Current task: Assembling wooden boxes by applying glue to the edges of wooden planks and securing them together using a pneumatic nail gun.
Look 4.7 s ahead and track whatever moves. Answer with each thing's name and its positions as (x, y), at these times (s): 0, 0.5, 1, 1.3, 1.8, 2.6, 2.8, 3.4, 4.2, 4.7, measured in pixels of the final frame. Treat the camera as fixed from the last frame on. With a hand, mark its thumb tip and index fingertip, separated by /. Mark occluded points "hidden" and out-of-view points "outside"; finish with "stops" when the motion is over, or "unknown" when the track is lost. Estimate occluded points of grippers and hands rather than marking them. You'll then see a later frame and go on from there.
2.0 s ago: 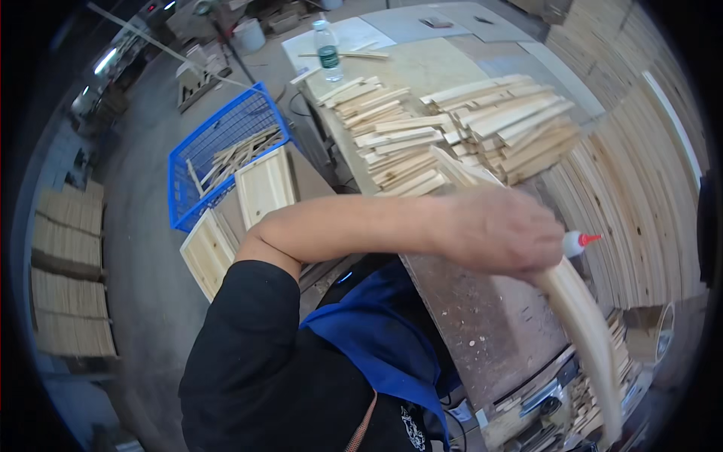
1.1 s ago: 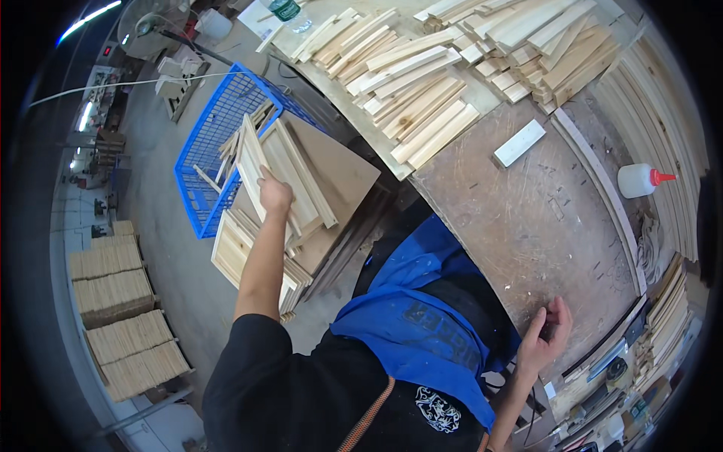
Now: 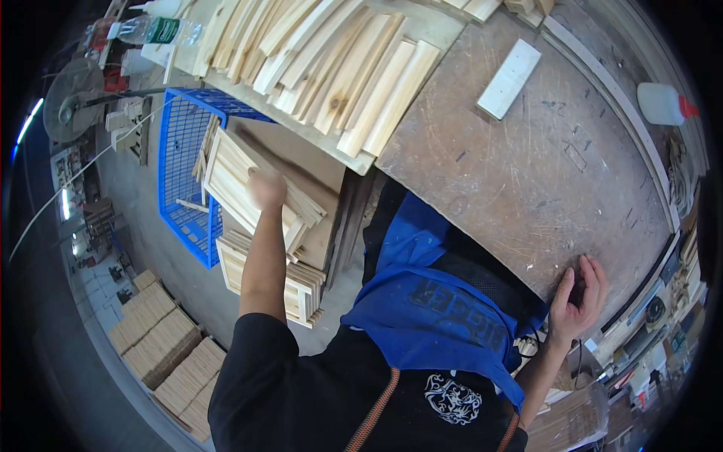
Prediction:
wooden panel with framed edges: (251, 190) (246, 200) (271, 182) stops
wide knotty pine board: hidden hidden hidden hidden hidden hidden (608, 211) (578, 191) (607, 189) (599, 174)
left hand: (278, 173)/(249, 169) (275, 176)/(246, 176) (271, 174)/(258, 165) (449, 199)/(459, 191) (508, 171)/(509, 167) (469, 124)/(475, 103) (396, 72)/(456, 58) (444, 167)/(444, 119) (482, 164)/(490, 118) (500, 164)/(497, 115)
right hand: (574, 270)/(584, 258) (566, 275)/(575, 263) (619, 265)/(631, 253) (679, 240)/(692, 230) unknown

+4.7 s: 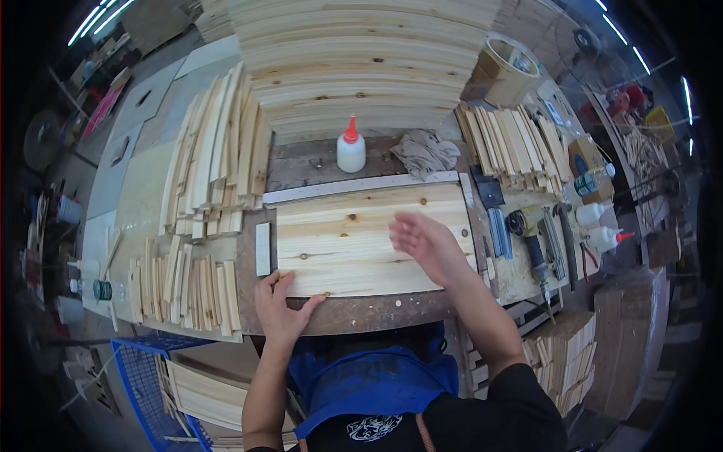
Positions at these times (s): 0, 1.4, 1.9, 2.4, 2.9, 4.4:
white glue bottle with red nozzle: (351, 151) (347, 245) (340, 255) (340, 271) (342, 271) (349, 254)
right hand: (414, 217)/(394, 218) (339, 257)/(349, 227) (333, 269)/(342, 233) (330, 294)/(341, 244) (332, 294)/(345, 243) (345, 262)/(353, 228)

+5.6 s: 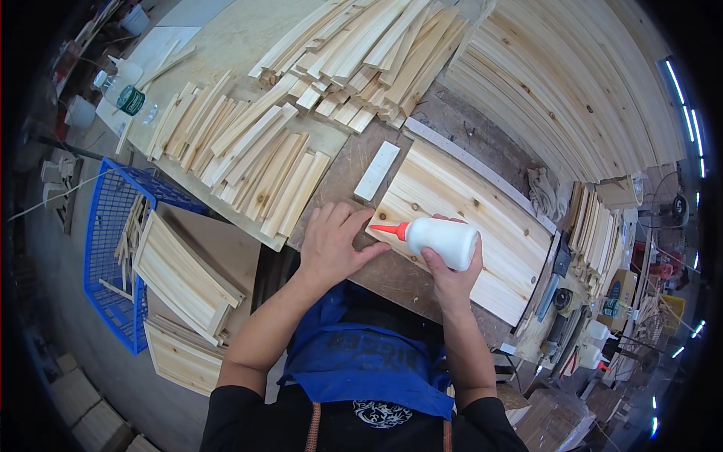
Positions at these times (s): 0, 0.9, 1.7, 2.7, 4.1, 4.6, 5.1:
white glue bottle with red nozzle: (439, 240) (447, 217) (466, 169) (500, 187) (558, 255) (562, 269) (542, 321)
left hand: (383, 248)/(371, 212) (381, 249)/(369, 215) (379, 248)/(365, 215) (368, 243)/(357, 214) (346, 232)/(338, 202) (345, 231)/(338, 201) (337, 228)/(332, 197)
right hand: (418, 250)/(450, 223) (429, 222)/(456, 203) (454, 168)/(475, 159) (490, 184)/(507, 179) (555, 249)/(563, 252) (560, 263)/(568, 267) (539, 317)/(549, 318)

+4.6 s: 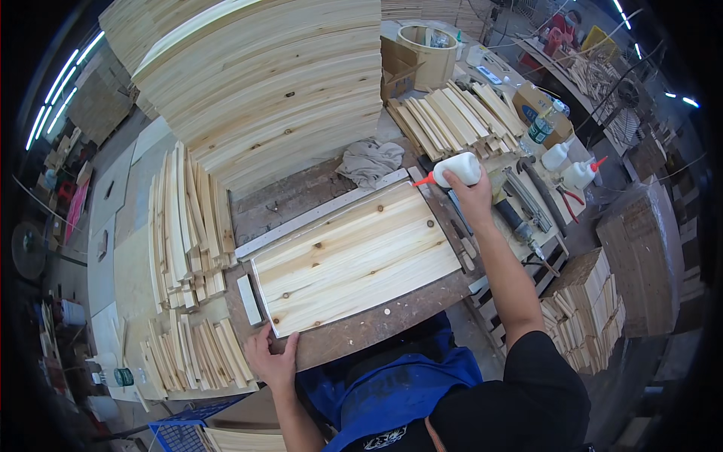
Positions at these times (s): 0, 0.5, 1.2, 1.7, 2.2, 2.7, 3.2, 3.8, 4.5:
white glue bottle with red nozzle: (454, 172) (487, 222) (499, 257) (449, 266) (393, 281) (341, 294) (314, 300) (331, 202) (328, 185)
left hand: (294, 337)/(269, 327) (289, 340)/(264, 329) (282, 340)/(258, 329) (288, 336)/(263, 325) (297, 332)/(271, 320) (309, 330)/(278, 318) (316, 331)/(283, 315) (288, 330)/(267, 321) (205, 244)/(191, 242)
right hand: (446, 173)/(458, 163) (478, 224)/(490, 212) (488, 264)/(504, 245) (441, 277)/(456, 250) (389, 294)/(401, 258) (346, 306)/(353, 269) (320, 310)/(326, 275) (337, 185)/(323, 195) (333, 178)/(314, 181)

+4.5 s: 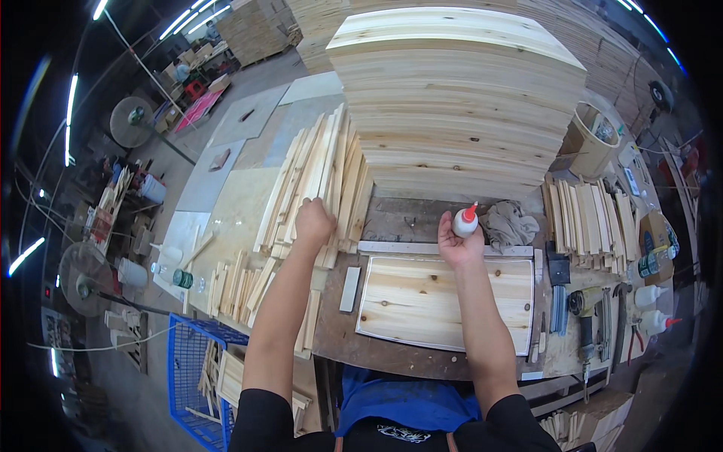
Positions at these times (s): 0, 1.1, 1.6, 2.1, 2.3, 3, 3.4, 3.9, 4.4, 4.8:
long wooden strip: (328, 164) (447, 344) (434, 337) (428, 292) (430, 278) (449, 264) (442, 273) (449, 262) stops
long wooden strip: hidden (449, 352) (450, 363) (461, 376) (461, 378) (467, 375) (463, 375) stops
left hand: (330, 215)/(317, 205) (343, 376)/(348, 363) (402, 349)/(406, 330) (399, 300)/(407, 282) (418, 284)/(428, 270) (444, 276)/(451, 259) (439, 281)/(435, 264) (438, 269)/(443, 254) (440, 266)/(445, 252) (444, 266)/(446, 257)
right hand: (472, 217)/(455, 211) (434, 359)/(430, 344) (440, 360)/(437, 350) (469, 368)/(461, 362) (478, 370)/(469, 365) (492, 365)/(485, 360) (472, 367)/(465, 362) (466, 368)/(459, 362) stops

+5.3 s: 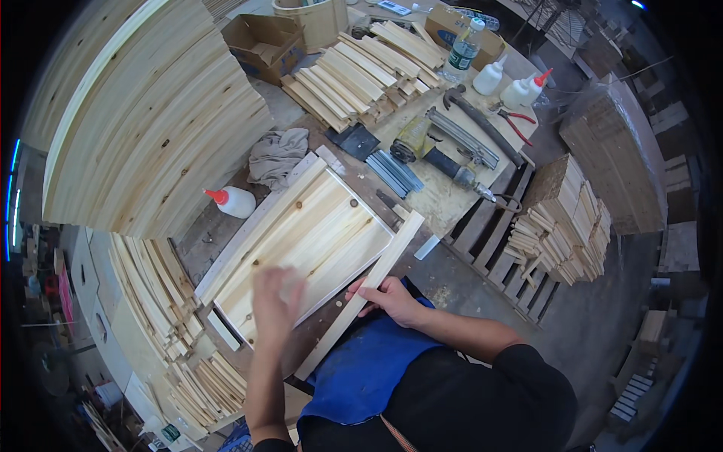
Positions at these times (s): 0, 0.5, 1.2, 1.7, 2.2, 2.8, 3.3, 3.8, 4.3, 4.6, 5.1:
long wooden strip: (361, 297) (341, 315) (329, 316) (329, 312) (320, 322) stops
short wooden strip: hidden hidden hidden (369, 60) (332, 109) (305, 288) (312, 297) (318, 294) (350, 268) (362, 264) (333, 281)
left hand: (300, 286)/(290, 271) (319, 343)/(313, 329) (326, 335)/(316, 323) (326, 325)/(316, 318) (324, 324)/(313, 315) (312, 285)/(316, 262) (261, 292)/(280, 273) (270, 311)/(283, 298) (356, 322)/(359, 311) (347, 314)/(334, 293) (296, 299)/(281, 284)
right hand: (359, 291)/(349, 289) (365, 298)/(359, 298) (370, 279)/(373, 282) (383, 86)/(387, 74) (382, 139)/(380, 130) (359, 295)/(346, 283) (360, 300)/(350, 287) (364, 278)/(356, 257) (357, 259)/(357, 235) (363, 259)/(363, 233) (383, 273)/(378, 251)

